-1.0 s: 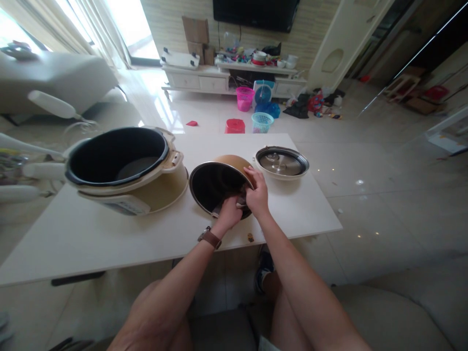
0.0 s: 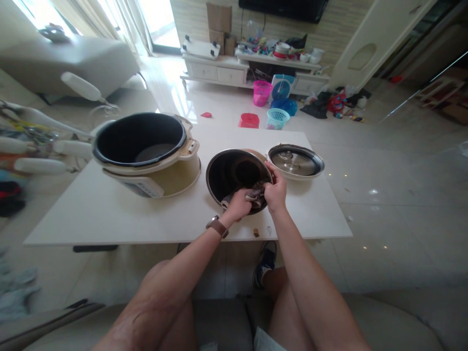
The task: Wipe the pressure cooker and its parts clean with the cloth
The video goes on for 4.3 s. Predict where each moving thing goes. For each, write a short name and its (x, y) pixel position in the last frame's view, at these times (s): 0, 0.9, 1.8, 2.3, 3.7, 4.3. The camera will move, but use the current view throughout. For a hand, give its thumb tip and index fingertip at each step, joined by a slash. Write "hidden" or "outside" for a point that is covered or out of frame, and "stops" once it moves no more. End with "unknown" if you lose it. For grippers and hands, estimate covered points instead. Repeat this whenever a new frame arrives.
black-lined inner pot: (239, 181) (231, 183) (236, 187) (238, 185) (242, 188) (239, 191)
gray-brown cloth: (246, 197) (246, 191) (249, 199) (245, 201) (240, 205) (249, 187)
left hand: (248, 201)/(258, 196) (244, 195)/(251, 189) (247, 200)/(256, 194) (243, 205)/(251, 203) (239, 207)/(244, 208) (242, 191)/(250, 186)
right hand: (263, 183)/(263, 164) (259, 183)/(260, 171) (263, 185)/(258, 165) (266, 178)/(265, 175) (268, 181)/(267, 168) (266, 182)/(261, 171)

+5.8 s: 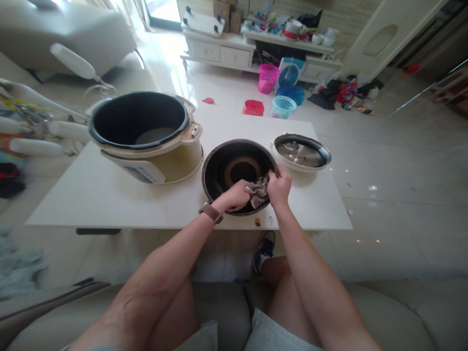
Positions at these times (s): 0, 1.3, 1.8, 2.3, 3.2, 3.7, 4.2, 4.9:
gray-brown cloth: (257, 191) (238, 185) (249, 195) (252, 192) (258, 184) (238, 188) (244, 191) (236, 186)
left hand: (249, 196)/(256, 197) (240, 194)/(248, 196) (250, 197)/(257, 197) (250, 200)/(260, 202) (254, 191)/(262, 188) (239, 195)/(246, 196) (244, 199)/(253, 197) (238, 194)/(244, 196)

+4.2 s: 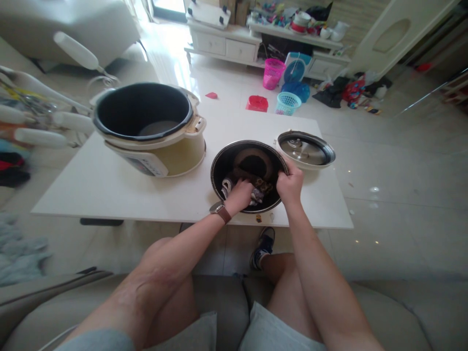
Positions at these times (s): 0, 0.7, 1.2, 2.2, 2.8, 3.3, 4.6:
gray-brown cloth: (246, 187) (239, 182) (240, 184) (241, 186) (261, 183) (250, 193) (259, 191)
left hand: (246, 194)/(255, 193) (240, 190)/(246, 192) (242, 192)/(248, 192) (240, 191)/(245, 193) (258, 186)/(264, 185) (244, 196)/(251, 196) (251, 191)/(256, 192)

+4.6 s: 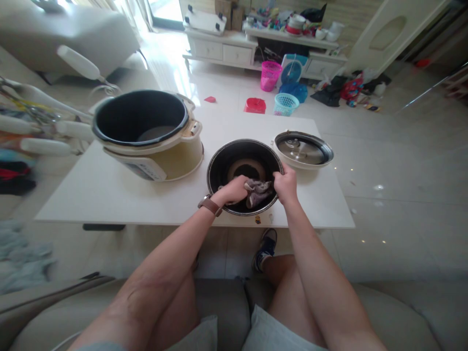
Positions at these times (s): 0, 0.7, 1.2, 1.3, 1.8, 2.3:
black-lined inner pot: (245, 176) (246, 182) (241, 188) (241, 188) (242, 181) (238, 174)
gray-brown cloth: (257, 192) (247, 174) (238, 158) (239, 158) (290, 149) (261, 150)
right hand: (274, 173)/(268, 161) (270, 173)/(267, 170) (268, 166)/(254, 173) (266, 164)/(249, 163) (298, 152)/(293, 144) (259, 171)/(259, 166)

